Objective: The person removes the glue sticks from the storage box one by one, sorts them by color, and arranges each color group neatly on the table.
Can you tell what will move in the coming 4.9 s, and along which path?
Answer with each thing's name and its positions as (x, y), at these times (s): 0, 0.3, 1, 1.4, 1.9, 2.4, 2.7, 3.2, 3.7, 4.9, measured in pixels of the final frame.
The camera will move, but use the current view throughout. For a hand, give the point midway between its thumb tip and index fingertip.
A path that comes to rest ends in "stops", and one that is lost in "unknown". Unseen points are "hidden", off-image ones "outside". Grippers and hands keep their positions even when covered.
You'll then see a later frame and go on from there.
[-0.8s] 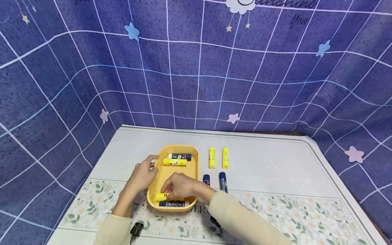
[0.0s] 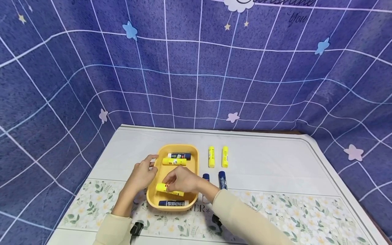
yellow glue stick: (170, 190) (175, 179) (201, 152) (216, 147) (230, 149) (238, 155) (239, 156) (238, 158) (238, 158) (242, 158)
right hand: (161, 188) (165, 176) (194, 147) (211, 142) (226, 143) (234, 150) (235, 152) (233, 153) (234, 154) (202, 145)

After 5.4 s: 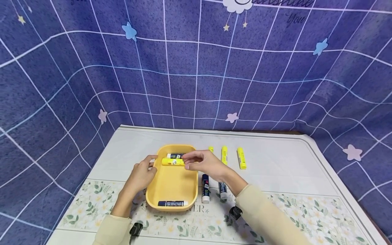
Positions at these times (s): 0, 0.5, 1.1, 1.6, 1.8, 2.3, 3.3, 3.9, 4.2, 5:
dark blue glue stick: (173, 203) (173, 203) (173, 203) (173, 203) (173, 203) (172, 203) (179, 187) (202, 163) (212, 159) (237, 166)
right hand: (180, 163) (168, 177) (166, 191) (165, 201) (165, 203) (164, 204) (171, 185) (195, 158) (207, 153) (235, 162)

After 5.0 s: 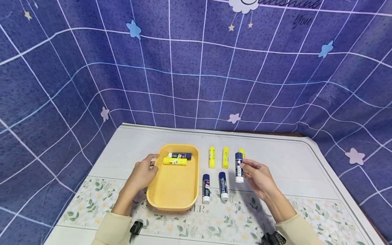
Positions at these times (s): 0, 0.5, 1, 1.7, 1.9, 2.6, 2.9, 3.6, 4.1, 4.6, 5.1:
dark blue glue stick: (239, 167) (242, 182) (241, 186) stops
right hand: (237, 163) (239, 176) (236, 181) (236, 183) (238, 181) (230, 159) (216, 152) (191, 142) (177, 142) (170, 146) (168, 155)

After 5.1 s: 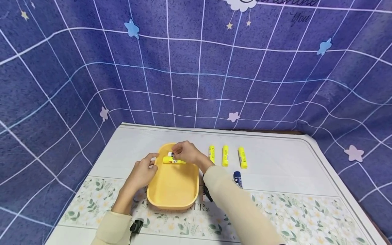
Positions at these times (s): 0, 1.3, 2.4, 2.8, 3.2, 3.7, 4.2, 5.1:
yellow glue stick: (175, 161) (173, 166) (184, 151) (201, 141) (222, 139) (243, 144) (255, 150) (256, 157)
right hand: (168, 154) (168, 167) (179, 151) (197, 140) (218, 138) (239, 142) (251, 149) (253, 157)

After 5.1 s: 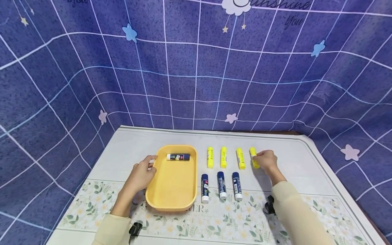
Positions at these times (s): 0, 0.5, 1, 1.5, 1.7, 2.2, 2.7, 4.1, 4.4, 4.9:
dark blue glue stick: (178, 157) (178, 157) (178, 157) (178, 157) (178, 157) (178, 157) (176, 158) (174, 165) (173, 166) (173, 163)
right hand: (251, 158) (254, 155) (245, 142) (209, 138) (195, 141) (178, 148) (173, 152) (167, 163) (166, 164) (166, 160)

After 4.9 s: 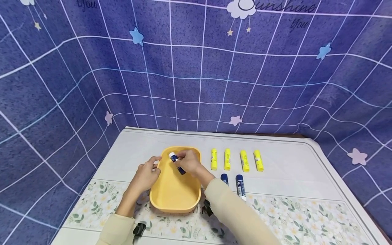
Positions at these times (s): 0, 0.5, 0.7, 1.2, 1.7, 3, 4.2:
dark blue glue stick: (177, 163) (184, 158) (187, 157) (196, 154) (211, 154) (256, 176) (256, 187)
right hand: (171, 161) (178, 155) (180, 153) (190, 150) (204, 149) (251, 171) (252, 184)

